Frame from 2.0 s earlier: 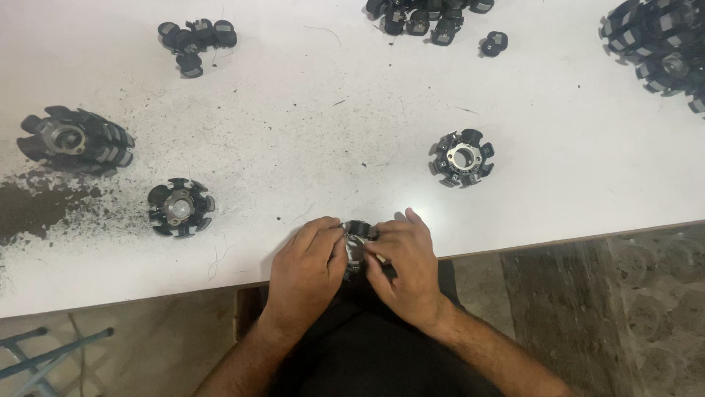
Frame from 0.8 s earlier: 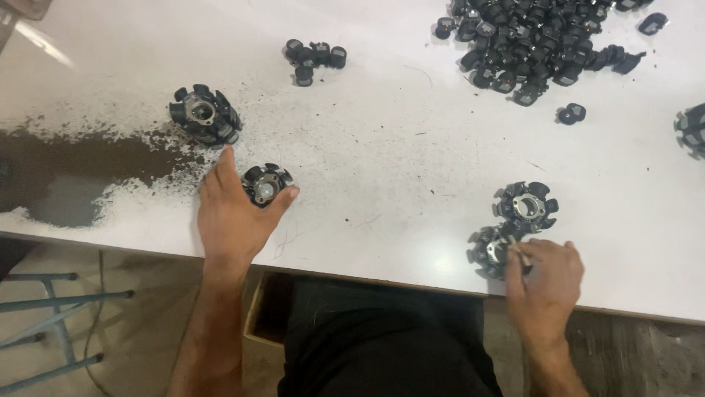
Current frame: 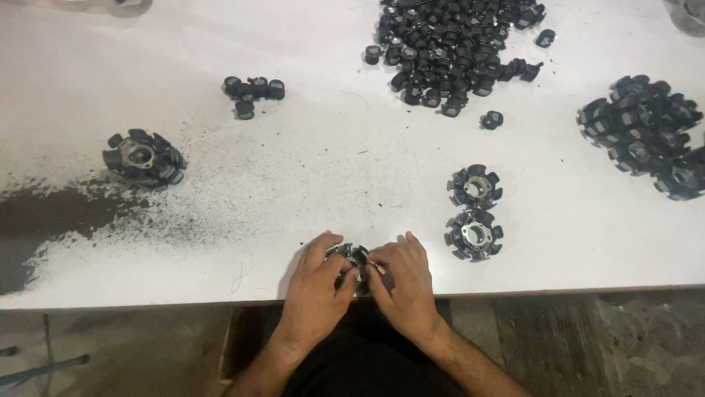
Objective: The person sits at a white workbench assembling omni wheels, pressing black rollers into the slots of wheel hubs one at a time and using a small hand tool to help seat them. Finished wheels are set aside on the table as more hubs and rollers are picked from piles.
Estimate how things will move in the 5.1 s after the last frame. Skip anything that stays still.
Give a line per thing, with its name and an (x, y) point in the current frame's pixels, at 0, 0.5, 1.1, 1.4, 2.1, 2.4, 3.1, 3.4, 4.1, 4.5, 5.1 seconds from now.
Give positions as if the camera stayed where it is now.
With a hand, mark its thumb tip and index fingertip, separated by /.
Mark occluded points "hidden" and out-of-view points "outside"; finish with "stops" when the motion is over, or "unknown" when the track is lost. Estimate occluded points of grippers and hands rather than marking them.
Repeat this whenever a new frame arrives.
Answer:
black wheel hub with metal centre: (350, 268) (354, 269) (350, 267) (351, 268) (350, 269) (345, 268) (347, 275) (349, 274) (346, 274) (345, 276) (389, 266)
small blade tool with cream handle: (376, 266) (380, 273) (373, 277) (374, 276) (384, 273) (375, 269) (366, 280) (369, 279) (367, 282) (367, 282) (413, 266)
left hand: (358, 277)/(345, 271) (357, 283)/(350, 260) (352, 278)/(348, 268) (352, 269)/(344, 267) (348, 268)/(340, 248) (336, 258)/(331, 247) (335, 264)/(332, 257) (337, 265)/(334, 257) (330, 277)/(327, 270) (328, 286)/(327, 281) (239, 226)/(221, 217)
right hand: (373, 269)/(375, 258) (373, 280)/(377, 268) (367, 278)/(368, 267) (367, 278)/(368, 266) (376, 273)/(379, 263) (369, 270)/(371, 261) (358, 285)/(359, 272) (361, 281)/(362, 269) (357, 284)/(360, 272) (357, 283)/(359, 272) (402, 266)/(406, 256)

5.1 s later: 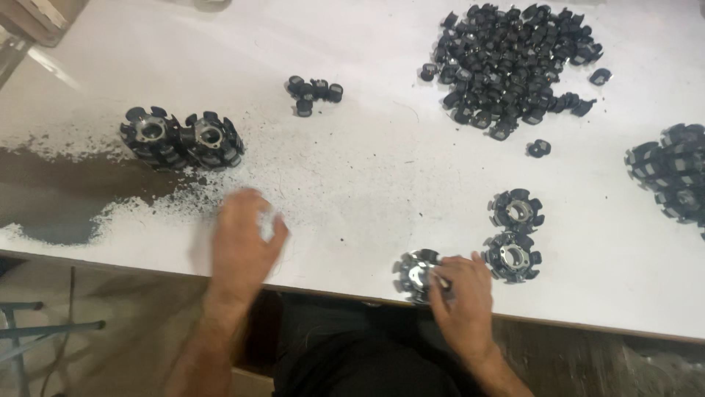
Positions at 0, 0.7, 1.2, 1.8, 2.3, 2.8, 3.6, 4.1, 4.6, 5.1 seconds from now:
black wheel hub with metal centre: (420, 276) (516, 255) stops
black wheel hub with metal centre: (209, 136) (258, 215) (387, 281) (387, 278) (376, 275) (376, 276) stops
black wheel hub with metal centre: (216, 147) (269, 221) (280, 225) stops
black wheel hub with metal centre: (221, 153) (275, 228) (285, 233) stops
small blade tool with cream handle: (442, 280) (427, 273) (457, 283) (416, 285) (402, 277) (398, 292) (398, 290) (407, 287) (403, 278) (400, 275)
left hand: (282, 215)/(269, 204) (274, 234)/(242, 178) (394, 314)/(391, 236) (384, 282)/(377, 273) (372, 303)/(373, 276) (371, 279)/(368, 267) (373, 281)/(367, 278) (367, 275)/(358, 263) (368, 276)/(365, 259) (370, 281)/(372, 268)
right hand: (429, 278)/(436, 269) (424, 281)/(431, 272) (455, 289)/(464, 279) (407, 286)/(413, 275) (395, 278)/(399, 268) (388, 292)/(394, 280) (390, 291)/(394, 281) (397, 285)/(403, 275) (393, 277)/(398, 267) (391, 278)/(394, 267)

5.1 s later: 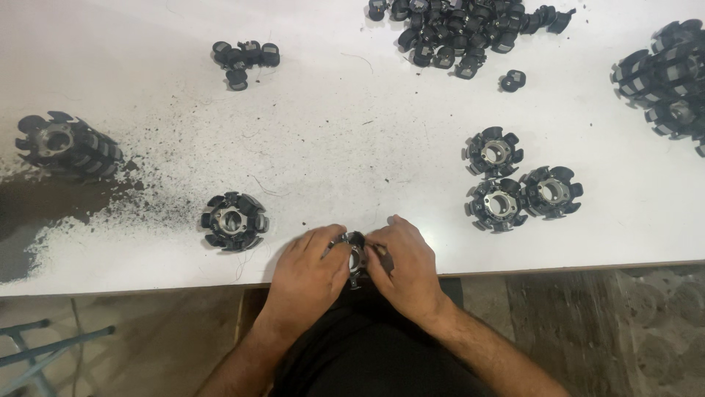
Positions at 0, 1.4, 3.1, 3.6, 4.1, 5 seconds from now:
black wheel hub with metal centre: (348, 258) (355, 266) (467, 199) stops
black wheel hub with metal centre: (232, 221) (232, 221) hidden hidden hidden (353, 245)
small blade tool with cream handle: (377, 247) (377, 268) (430, 245) (430, 233) (434, 234) (401, 252)
right hand: (368, 250)/(369, 240) (372, 270)/(375, 263) (422, 238)/(428, 232) (420, 222)/(433, 218) (431, 226)/(441, 222) (401, 262)/(412, 249)

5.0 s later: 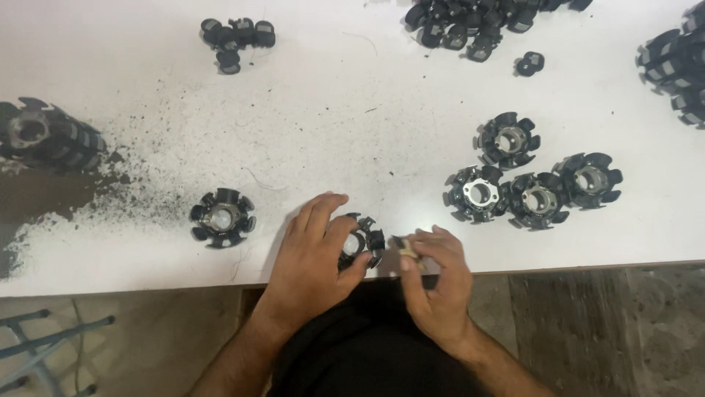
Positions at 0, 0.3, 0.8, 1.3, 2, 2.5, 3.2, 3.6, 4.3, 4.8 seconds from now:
small blade tool with cream handle: (405, 248) (393, 240) (390, 235) (394, 265) (389, 260) (391, 264) (385, 261) (384, 262) (388, 248) (388, 243)
left hand: (364, 261)/(354, 227) (369, 260)/(357, 246) (352, 283)/(341, 263) (365, 255)/(357, 244) (361, 250)/(355, 244) (367, 262)/(358, 247) (361, 248)/(353, 252) (362, 250)/(353, 253) (355, 243)/(346, 234) (357, 241)/(348, 232)
right hand: (405, 259)/(417, 245) (383, 243)/(389, 229) (382, 239)/(388, 225) (385, 263)/(392, 252) (379, 260)/(385, 248) (380, 263)/(385, 252) (376, 262)/(380, 250) (376, 263)/(379, 250) (379, 247)/(383, 237) (379, 245)/(383, 235)

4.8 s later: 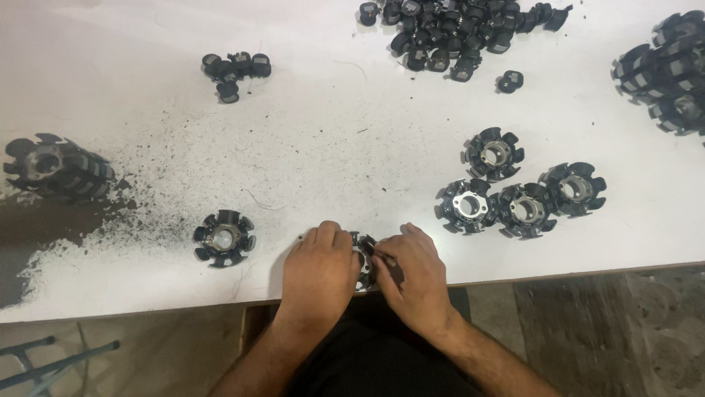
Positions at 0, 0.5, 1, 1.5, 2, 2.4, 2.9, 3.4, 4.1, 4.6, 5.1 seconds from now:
black wheel hub with metal centre: (351, 261) (356, 265) (363, 270) (365, 270) (383, 243) (411, 189) stops
black wheel hub with metal centre: (224, 238) (224, 238) (224, 238) (224, 238) (224, 238) (312, 258) (347, 270) (351, 269) (348, 269) (350, 266) (344, 269)
small blade tool with cream handle: (384, 257) (382, 259) (386, 281) (386, 283) (406, 246) (396, 255) (381, 261) (386, 267) (374, 277) (376, 279) (383, 274)
left hand: (355, 256)/(346, 248) (339, 258)/(341, 247) (348, 266)/(346, 255) (351, 278)/(349, 268) (341, 277)/(313, 248) (343, 281)/(300, 228) (349, 275)/(339, 270) (358, 286)/(356, 266) (355, 277)/(353, 266) (353, 267)/(346, 266) (332, 265)/(322, 254)
right hand: (376, 259)/(379, 249) (374, 264)/(377, 250) (372, 282)/(375, 271) (375, 285)/(378, 275) (395, 243)/(397, 234) (397, 260)/(402, 251) (374, 259)/(378, 249) (379, 270)/(387, 255) (369, 279)/(369, 266) (371, 280)/(373, 267) (380, 273)/(384, 261)

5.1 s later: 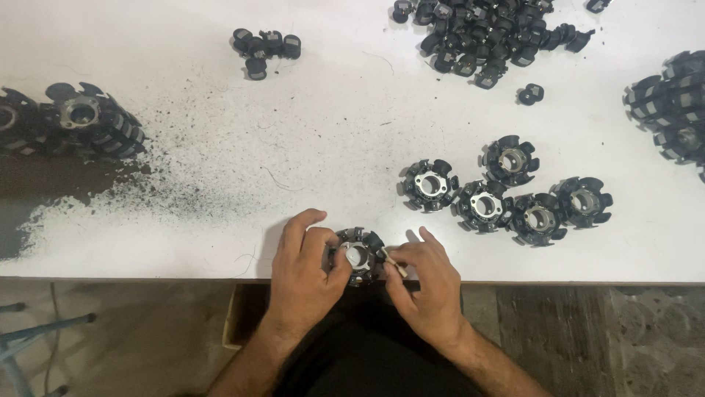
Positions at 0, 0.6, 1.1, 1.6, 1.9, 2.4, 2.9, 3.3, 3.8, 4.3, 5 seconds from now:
black wheel hub with metal centre: (582, 202) (582, 202) (582, 202) (582, 202) (582, 202) (582, 202) (582, 202) (582, 202) (582, 202) (567, 212) (624, 190)
black wheel hub with metal centre: (536, 218) (536, 218) (536, 218) (536, 218) (536, 218) (536, 218) (536, 218) (532, 213) (583, 195) (571, 203) (623, 185)
black wheel hub with metal centre: (509, 160) (509, 160) (509, 160) (509, 160) (509, 160) (509, 160) (509, 160) (509, 160) (509, 160) (502, 162) (572, 157)
black wheel hub with metal centre: (483, 205) (483, 205) (483, 205) (483, 205) (483, 205) (483, 205) (483, 205) (483, 205) (483, 205) (483, 205) (665, 178)
black wheel hub with metal centre: (430, 184) (430, 184) (430, 184) (430, 184) (430, 184) (430, 184) (430, 184) (430, 184) (434, 183) (513, 155) (584, 150)
black wheel hub with metal centre: (357, 256) (360, 254) (359, 257) (360, 258) (361, 259) (364, 260) (367, 260) (367, 236) (429, 172) (511, 148) (585, 144)
small blade tool with cream handle: (394, 265) (388, 254) (389, 253) (388, 248) (382, 266) (382, 270) (404, 265) (426, 247) stops
left hand: (342, 252)/(333, 240) (353, 244)/(352, 232) (350, 243)/(351, 234) (351, 260)/(357, 244) (348, 252)/(348, 240) (350, 255)/(347, 247) (338, 240)/(316, 217) (386, 266)/(369, 195) (429, 204)/(437, 141) (495, 183)/(526, 130) (559, 180)/(608, 131)
right hand: (388, 265)/(394, 253) (378, 253)/(384, 246) (377, 253)/(383, 245) (376, 252)/(381, 242) (369, 268)/(375, 257) (369, 271)/(375, 260) (390, 262)/(398, 255) (463, 233)/(486, 219) (536, 219)/(563, 208) (537, 233)/(557, 217) (585, 198)/(614, 185)

